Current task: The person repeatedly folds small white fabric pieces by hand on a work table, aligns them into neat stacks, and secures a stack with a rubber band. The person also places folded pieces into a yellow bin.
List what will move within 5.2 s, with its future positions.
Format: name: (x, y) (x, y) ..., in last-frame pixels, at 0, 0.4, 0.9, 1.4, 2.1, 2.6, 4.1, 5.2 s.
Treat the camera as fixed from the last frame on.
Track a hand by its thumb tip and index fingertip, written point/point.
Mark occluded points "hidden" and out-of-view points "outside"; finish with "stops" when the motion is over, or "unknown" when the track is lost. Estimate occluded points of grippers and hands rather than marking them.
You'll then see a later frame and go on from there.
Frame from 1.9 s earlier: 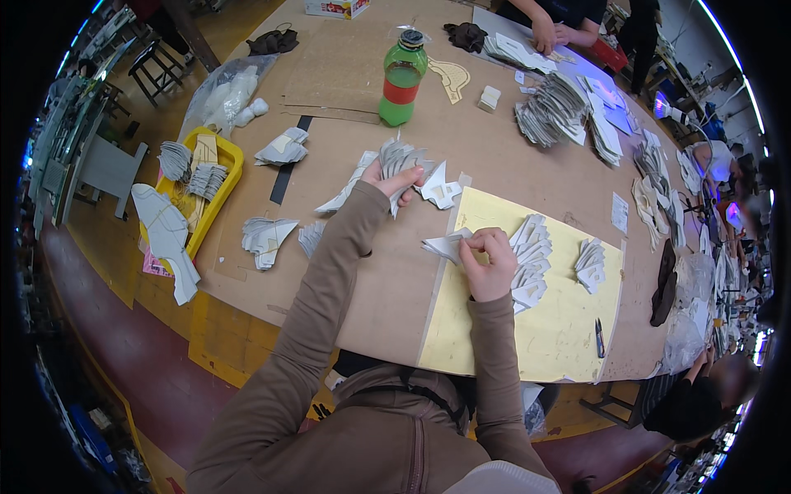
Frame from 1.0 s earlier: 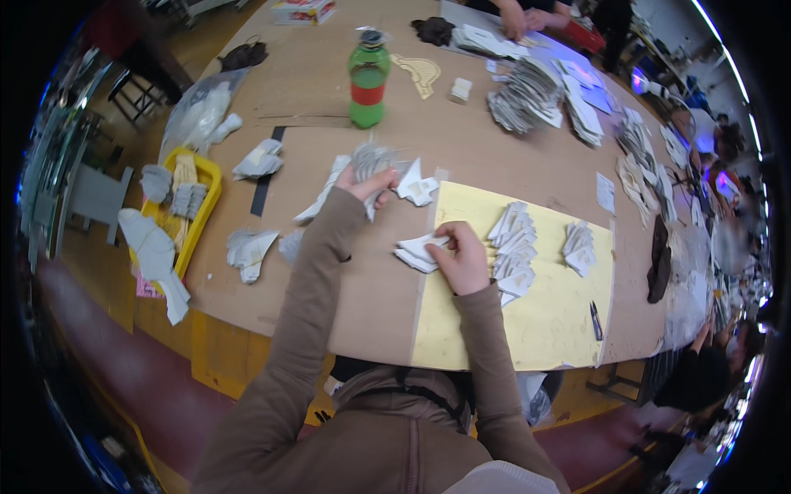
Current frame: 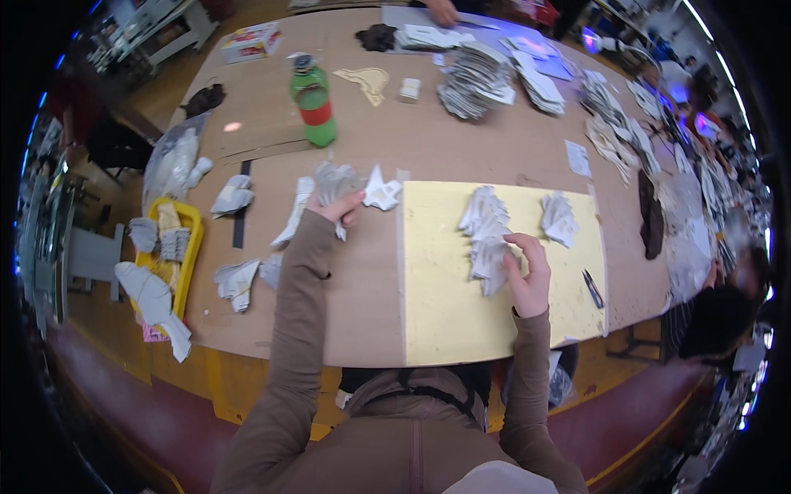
thick bunch of white-grey fabric pieces: (336, 185) (323, 181) (322, 180) (333, 184) (393, 238) (521, 267) (566, 248) (566, 248)
small loose pile of white fabric pieces: (382, 190) (375, 188) (379, 196) (379, 209) hidden hidden hidden hidden
large stack of white-grey fabric pieces: (484, 225) (484, 225) (484, 225) (484, 225) (484, 225) (484, 225) (486, 262) (451, 230)
left hand: (359, 192)/(353, 173) (347, 176)/(343, 181) (343, 178)/(339, 186) (326, 171)/(345, 177) (400, 263)/(402, 199) (467, 296)/(455, 234) (482, 280)/(486, 226) (451, 256)/(440, 202)
right hand: (506, 255)/(508, 237) (380, 197)/(386, 179) (421, 168)/(415, 158) (393, 209)/(382, 184) (390, 260)/(392, 214) (526, 249)/(540, 243) (474, 261)/(495, 228) (464, 235)/(488, 195)

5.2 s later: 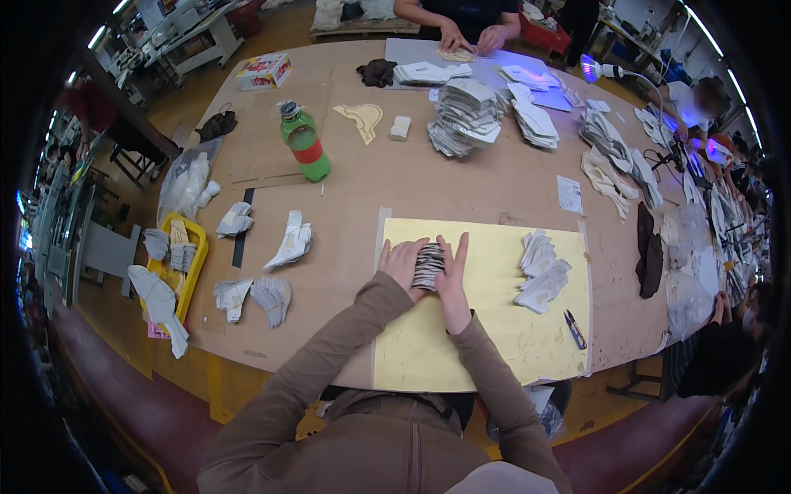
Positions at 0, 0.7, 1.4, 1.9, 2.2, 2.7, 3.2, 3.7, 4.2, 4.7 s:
large stack of white-grey fabric pieces: (428, 266) (426, 275) (417, 264) (420, 264) (419, 260) (416, 264) (411, 256) (373, 244) (380, 248) (401, 249)
thin rubber band: hidden hidden hidden hidden (557, 243) (445, 252) (481, 252) (452, 258) (441, 266) (437, 263)
left hand: (432, 290)/(423, 238) (436, 296)/(419, 235) (418, 281)/(416, 238) (424, 282)/(421, 241) (421, 270)/(422, 235) (408, 266)/(427, 249) (389, 243)/(425, 242) (351, 231)/(395, 227) (363, 234)/(401, 228) (382, 239)/(422, 237)
right hand: (437, 272)/(465, 234) (438, 271)/(464, 237) (473, 262)/(487, 232) (590, 259)/(592, 257) (559, 242)/(557, 239) (459, 250)/(453, 253) (488, 247)/(469, 216) (441, 268)/(438, 231) (417, 279)/(425, 240) (417, 272)/(428, 236)

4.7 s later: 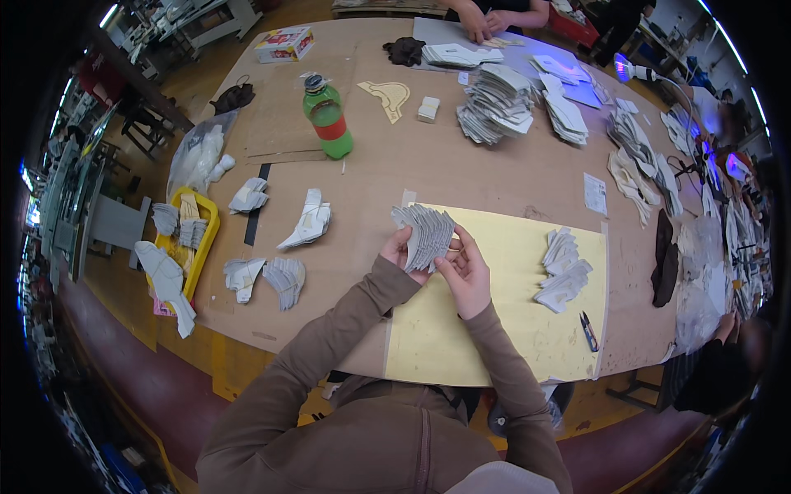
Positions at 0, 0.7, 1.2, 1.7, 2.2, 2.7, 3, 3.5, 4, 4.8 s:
thick bunch of white-grey fabric pieces: (562, 285) (562, 285) (562, 285) (562, 285) (562, 285) (562, 285) (562, 285) (562, 285) (556, 291) (470, 325)
large stack of white-grey fabric pieces: (424, 236) (424, 235) (423, 236) (439, 240) (428, 230) (421, 225) (421, 223) (412, 235) (392, 221) (398, 231)
left hand: (404, 224)/(445, 224) (402, 222)/(439, 221) (401, 221)/(436, 218) (427, 240)/(447, 232) (412, 225)/(431, 222) (400, 217)/(428, 216) (416, 232)/(422, 204) (412, 241)/(408, 210) (390, 222)/(372, 192) (466, 339)/(476, 303)
right hand: (439, 261)/(452, 225) (441, 258)/(452, 227) (442, 258)/(453, 226) (459, 253)/(470, 226) (484, 237)/(494, 218) (496, 232)/(509, 212) (465, 249)/(477, 216) (493, 249)/(519, 218) (551, 291)/(589, 268) (457, 334)/(477, 304)

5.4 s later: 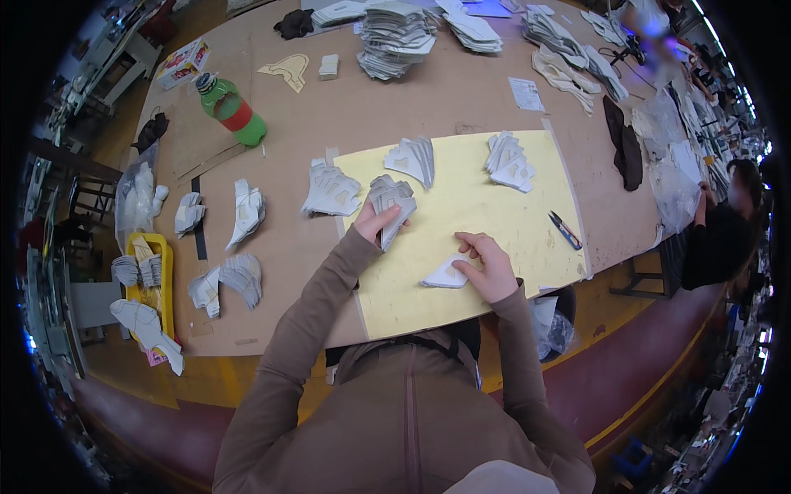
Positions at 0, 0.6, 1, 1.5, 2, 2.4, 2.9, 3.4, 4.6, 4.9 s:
thick bunch of white-grey fabric pieces: (391, 205) (443, 281) (438, 262) (443, 268) (441, 262) (442, 256) (444, 262) (445, 262) (333, 193) (307, 187)
small fanned pile of white fabric pieces: (508, 162) (508, 162) (507, 159) (504, 157) (504, 157) (504, 157) (504, 157) (511, 160) (399, 183) hidden
left hand: (397, 208)/(398, 191) (439, 300)/(449, 269) (431, 267)/(447, 236) (433, 271)/(445, 247) (434, 267)/(450, 248) (438, 266)/(445, 237) (438, 277)/(453, 230) (440, 275)/(455, 234) (302, 187)/(349, 159) (263, 181)/(291, 149)
right hand: (459, 265)/(461, 236) (452, 260)/(449, 244) (519, 173)/(537, 163) (499, 228)/(502, 221) (506, 219)/(503, 208) (456, 237)/(448, 227) (512, 164)/(524, 149) (525, 157)/(524, 140) (395, 188)/(396, 156) (320, 200)/(317, 177)

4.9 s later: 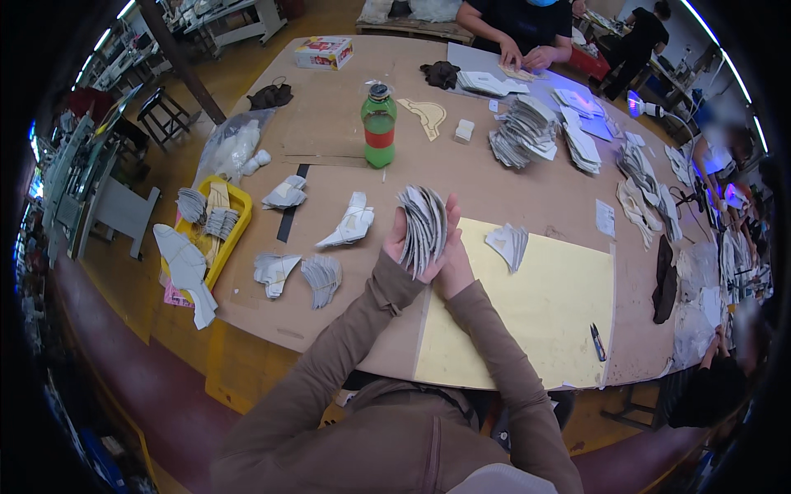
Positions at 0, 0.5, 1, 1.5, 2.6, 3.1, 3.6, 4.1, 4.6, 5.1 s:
thick bunch of white-grey fabric pieces: (421, 228) (427, 238) (504, 324) (497, 323) (501, 305) (494, 315) (497, 305) (490, 306) (503, 265) (499, 271)
thin rubber band: hidden hidden (530, 324) hidden (525, 306) (531, 314) (516, 307) (525, 311) (571, 276) (550, 287)
left hand: (391, 205)/(431, 193) (408, 216)/(447, 207) (496, 333)/(514, 302) (492, 333)/(506, 296) (497, 327)/(507, 272) (491, 331)/(504, 274) (493, 320)/(503, 277) (489, 319)/(499, 279) (485, 240)/(524, 243) (482, 248)/(520, 249)
right hand: (422, 244)/(427, 223) (504, 261)/(503, 246) (510, 324)/(540, 297) (535, 274)/(546, 256) (511, 312)/(536, 287) (518, 317)/(545, 294) (495, 310)/(529, 289) (509, 314)/(544, 294) (559, 262)/(591, 238) (518, 289)/(543, 248)

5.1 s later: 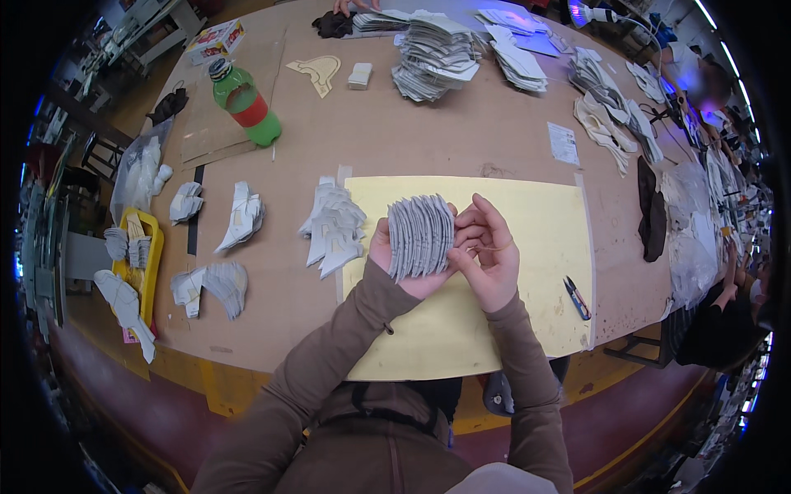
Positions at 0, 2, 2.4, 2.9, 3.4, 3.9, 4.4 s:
thick bunch of white-grey fabric pieces: (420, 236) (421, 249) (424, 239) (426, 235) (434, 240) (428, 237) (460, 255)
left hand: (393, 211)/(442, 203) (393, 225)/(451, 217) (382, 220)/(440, 202) (390, 227)/(438, 201) (405, 234)/(447, 214) (398, 240)/(448, 206) (417, 250)/(471, 225)
right hand: (448, 255)/(472, 196) (449, 270)/(458, 254) (459, 255)/(456, 247) (459, 247)/(462, 234) (466, 249)/(473, 245) (508, 217)/(506, 218) (470, 222)/(448, 216)

